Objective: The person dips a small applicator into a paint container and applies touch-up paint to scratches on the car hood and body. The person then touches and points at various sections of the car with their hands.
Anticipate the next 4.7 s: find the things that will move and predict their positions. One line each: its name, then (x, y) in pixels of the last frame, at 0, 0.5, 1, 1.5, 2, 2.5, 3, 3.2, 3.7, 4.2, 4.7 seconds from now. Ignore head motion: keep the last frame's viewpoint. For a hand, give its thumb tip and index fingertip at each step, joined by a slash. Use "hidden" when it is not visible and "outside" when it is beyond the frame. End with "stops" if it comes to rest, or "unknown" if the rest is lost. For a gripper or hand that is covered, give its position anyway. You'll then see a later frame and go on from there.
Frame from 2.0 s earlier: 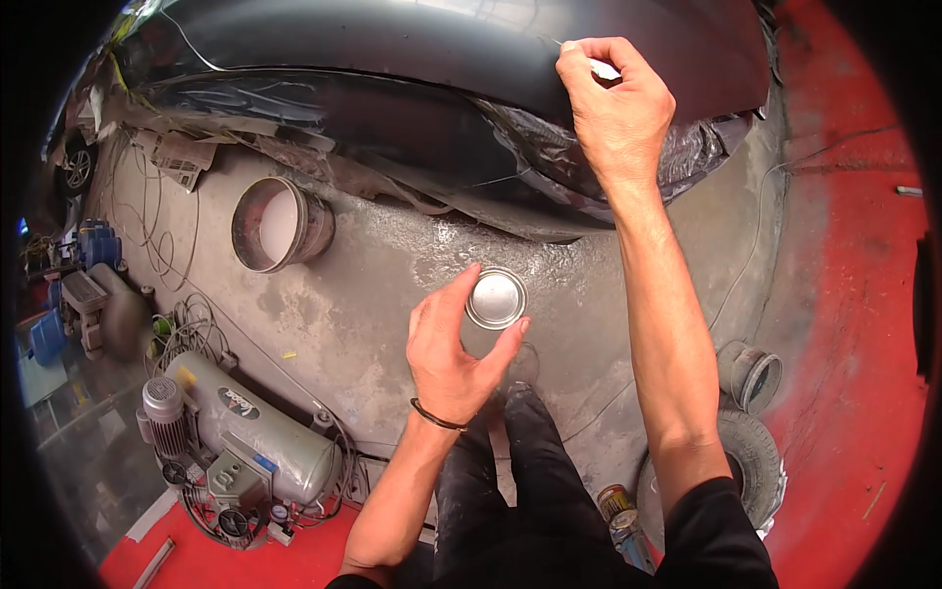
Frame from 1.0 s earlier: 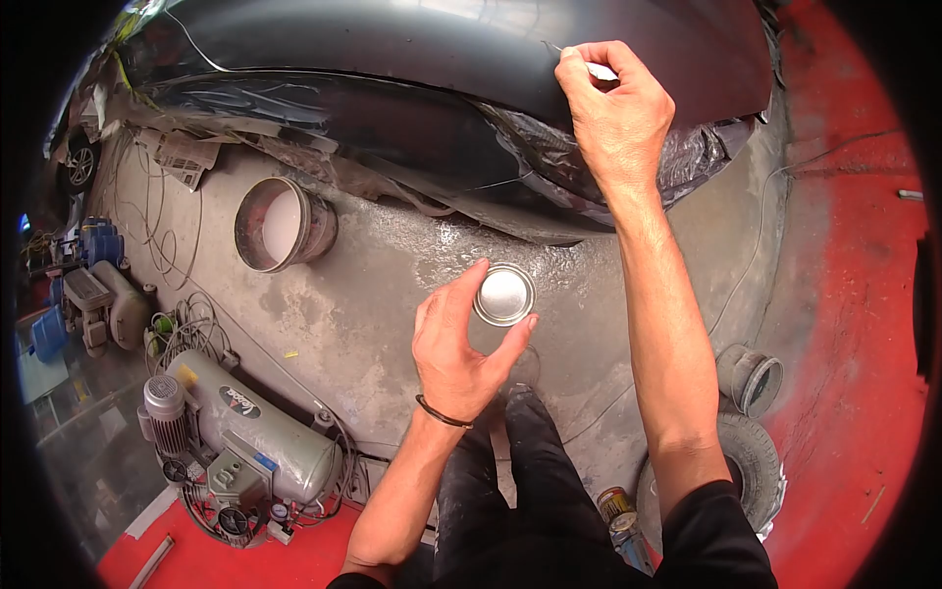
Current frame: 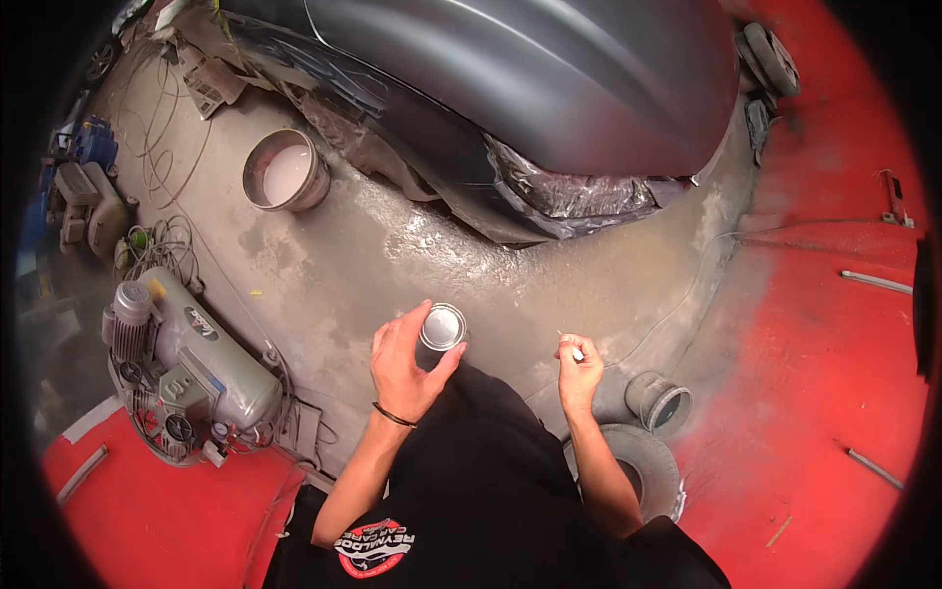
small metal paint can: (442, 330) (553, 331) (651, 328) (649, 324) (567, 305) (530, 307) (528, 318) (535, 323) (556, 382) (535, 424) (517, 423)
small white touch-up applicator: (574, 350) (618, 326) (700, 309) (705, 305) (657, 262) (577, 204) (571, 200) (575, 213) (659, 332) (675, 342) (678, 310)
left hand: (456, 346)/(428, 304) (568, 343)/(541, 305) (658, 331)/(641, 314) (657, 327)/(638, 314) (580, 309)/(553, 299) (543, 310)/(511, 300) (543, 321)/(509, 310) (551, 328)/(517, 316) (571, 384)/(540, 373) (551, 422)/(517, 416) (535, 416)/(499, 415)
right hand: (563, 338)/(561, 339) (611, 319)/(608, 321) (692, 304)/(691, 307) (698, 302)/(697, 304) (655, 261)/(654, 258) (575, 206)/(575, 201) (569, 203)/(570, 196) (574, 215)/(574, 206) (651, 334)/(657, 332) (672, 343)/(673, 345) (665, 345)/(664, 348)

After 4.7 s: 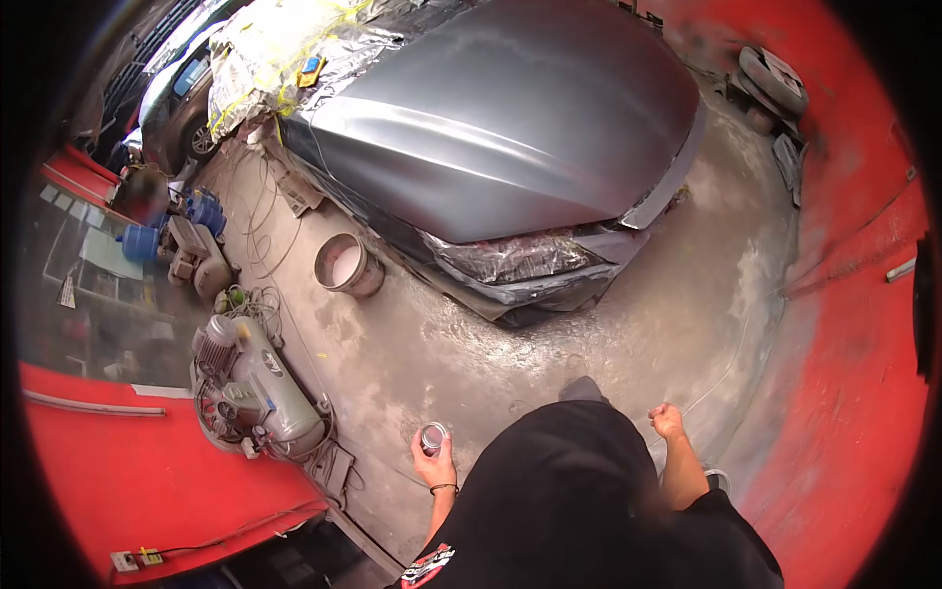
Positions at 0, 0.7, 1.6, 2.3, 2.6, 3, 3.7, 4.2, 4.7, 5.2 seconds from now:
small metal paint can: (433, 439) (398, 380) (362, 380) (397, 411) (421, 415) (474, 420) (547, 414) (618, 359) (621, 368) (543, 360)
small white touch-up applicator: (625, 356) (538, 251) (474, 198) (474, 206) (546, 288) hidden hidden hidden hidden (696, 278)
left hand: (448, 436)/(420, 430) (411, 372)/(385, 376) (370, 367)/(348, 382) (402, 396)/(381, 414) (430, 402)/(405, 415) (489, 414)/(456, 420) (565, 410)/(526, 409) (635, 357)/(598, 352) (637, 363)/(599, 363) (558, 355)/(521, 359)
right hand: (654, 409)/(653, 413) (537, 253)/(538, 249) (475, 199)/(481, 196) (477, 205)/(477, 203) (552, 287)/(554, 289) (686, 373)/(689, 378) (701, 379)/(702, 380) (732, 343)/(731, 344) (716, 348)/(715, 350) (689, 276)/(691, 283)

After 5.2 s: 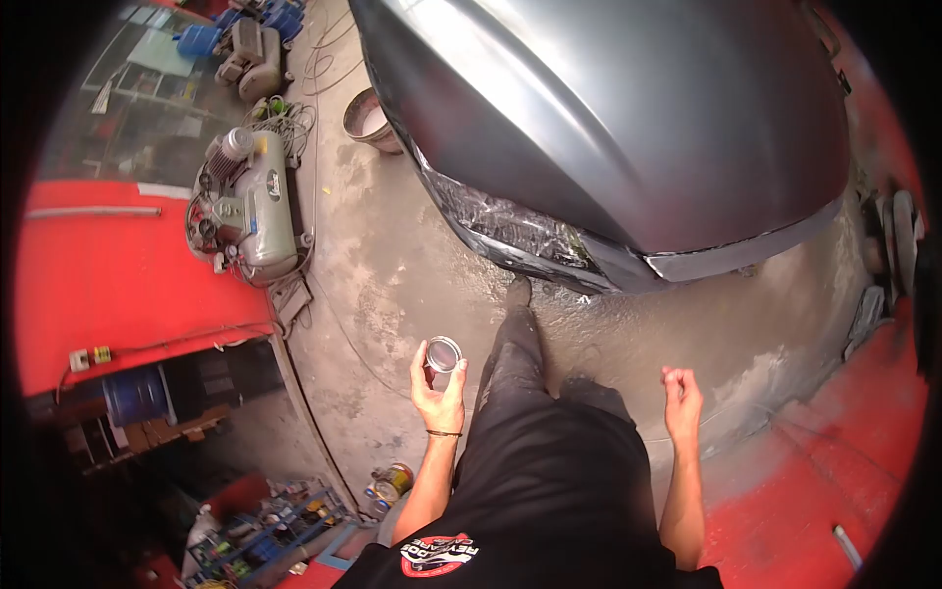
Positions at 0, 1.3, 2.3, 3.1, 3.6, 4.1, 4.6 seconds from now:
small metal paint can: (442, 358) (353, 234) (356, 201) (311, 90) (314, 84) (330, 75) (339, 52)
small white touch-up applicator: (676, 383) (583, 322) (592, 366) hidden hidden (422, 109) (345, 41)
left hand: (460, 363)/(422, 342) (369, 236)/(343, 219) (374, 203)/(352, 189) (322, 91)/(310, 83) (324, 83)/(313, 78) (337, 80)/(328, 65) (346, 62)/(339, 37)
right hand: (670, 375)/(667, 381) (581, 317)/(581, 318) (591, 355)/(592, 356) (432, 401)/(434, 404) (453, 340)/(451, 345) (420, 105)/(427, 105) (346, 42)/(344, 37)

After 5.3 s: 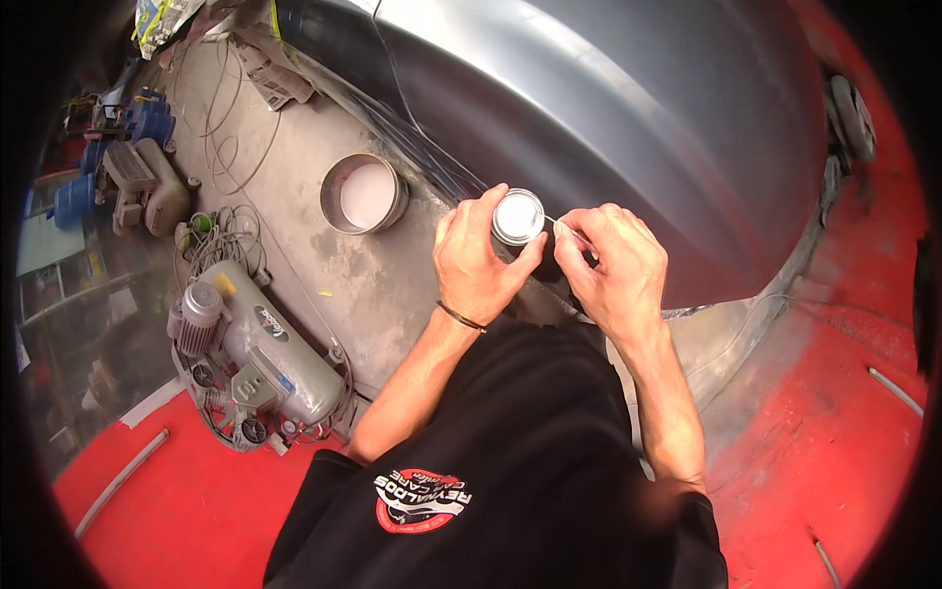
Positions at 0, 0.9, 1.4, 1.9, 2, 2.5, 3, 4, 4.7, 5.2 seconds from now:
small metal paint can: (517, 219) (456, 259) (453, 251) stops
small white touch-up applicator: (574, 236) (627, 98) stops
left hand: (536, 236)/(505, 186) (475, 272)/(438, 231) (475, 265)/(435, 223) stops
right hand: (566, 231)/(571, 229) (616, 88)/(620, 88) stops

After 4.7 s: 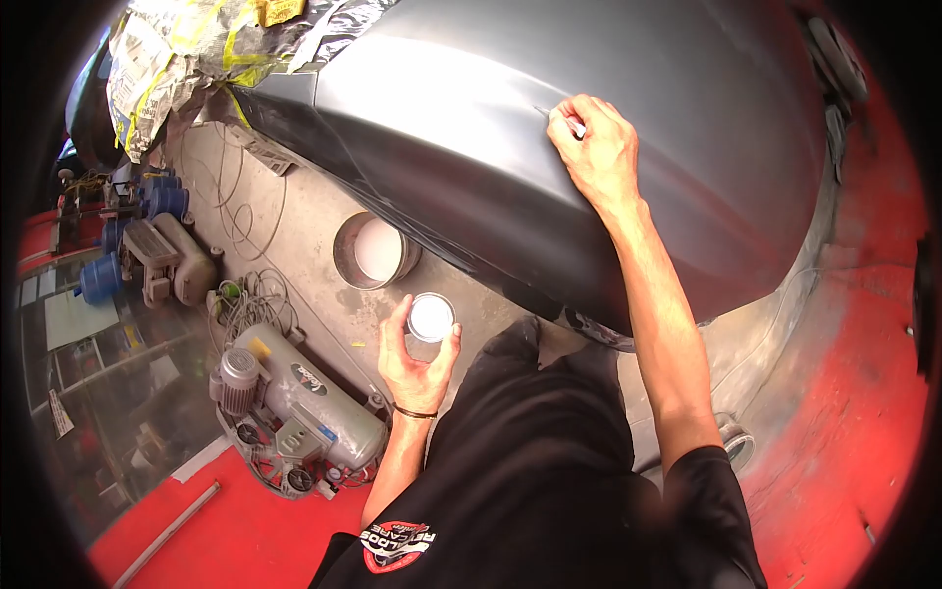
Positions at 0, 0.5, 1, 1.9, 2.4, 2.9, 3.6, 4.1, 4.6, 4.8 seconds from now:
small metal paint can: (430, 321) (427, 319) (419, 318) (411, 318) (411, 316) (440, 314) (445, 290) (397, 190) (393, 154) (392, 150)
small white touch-up applicator: (570, 124) (569, 123) (600, 187) (563, 342) (560, 337) (577, 341) (604, 332) (525, 189) (445, 142) (438, 143)
left hand: (455, 330)/(408, 298) (452, 326)/(405, 295) (445, 324)/(396, 297) (436, 323)/(388, 296) (435, 322)/(389, 295) (465, 324)/(419, 290) (472, 301)/(421, 265) (423, 208)/(383, 157) (419, 170)/(375, 120) (415, 167)/(372, 117)
right hand: (558, 119)/(565, 118) (556, 117)/(563, 117) (583, 174)/(588, 173) (548, 337)/(553, 332) (545, 333)/(548, 328) (561, 337)/(564, 331) (592, 331)/(595, 323) (510, 189)/(512, 178) (434, 140)/(432, 131) (428, 142)/(428, 134)

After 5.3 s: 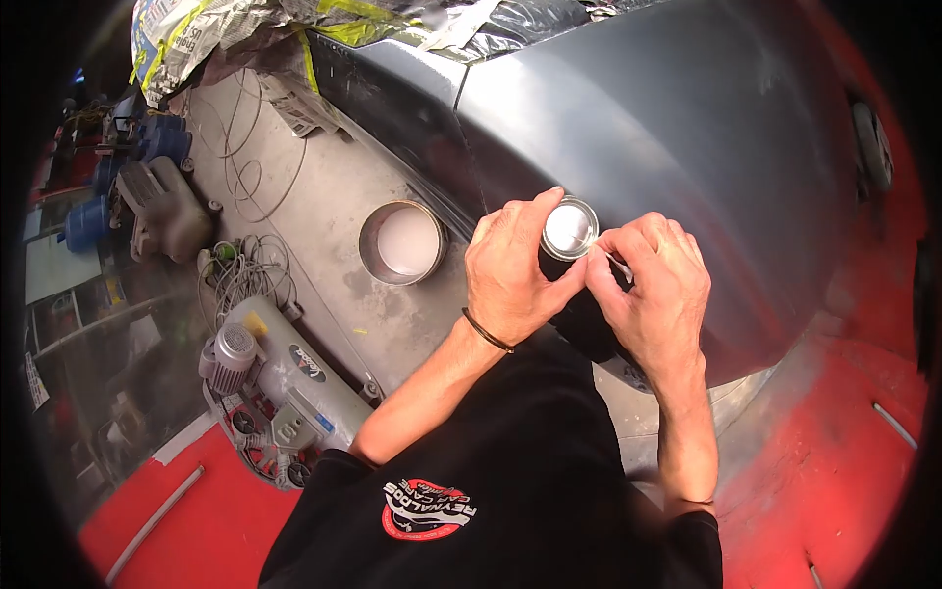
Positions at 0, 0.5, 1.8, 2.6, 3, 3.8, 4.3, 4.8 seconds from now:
small metal paint can: (568, 233) (555, 234) (565, 260) (526, 254) (520, 252) (529, 254) stops
small white touch-up applicator: (608, 259) (591, 259) (680, 172) (655, 148) (657, 147) (683, 153) stops
left hand: (578, 253)/(559, 190) (566, 254)/(541, 194) (579, 277)/(558, 219) (546, 273)/(512, 218) (541, 270)/(508, 215) (545, 273)/(518, 217) stops
right hand: (602, 253)/(612, 250) (587, 255)/(597, 252) (669, 160)/(672, 161) (645, 136)/(651, 140) (646, 140)/(651, 141) (675, 146)/(674, 145) stops

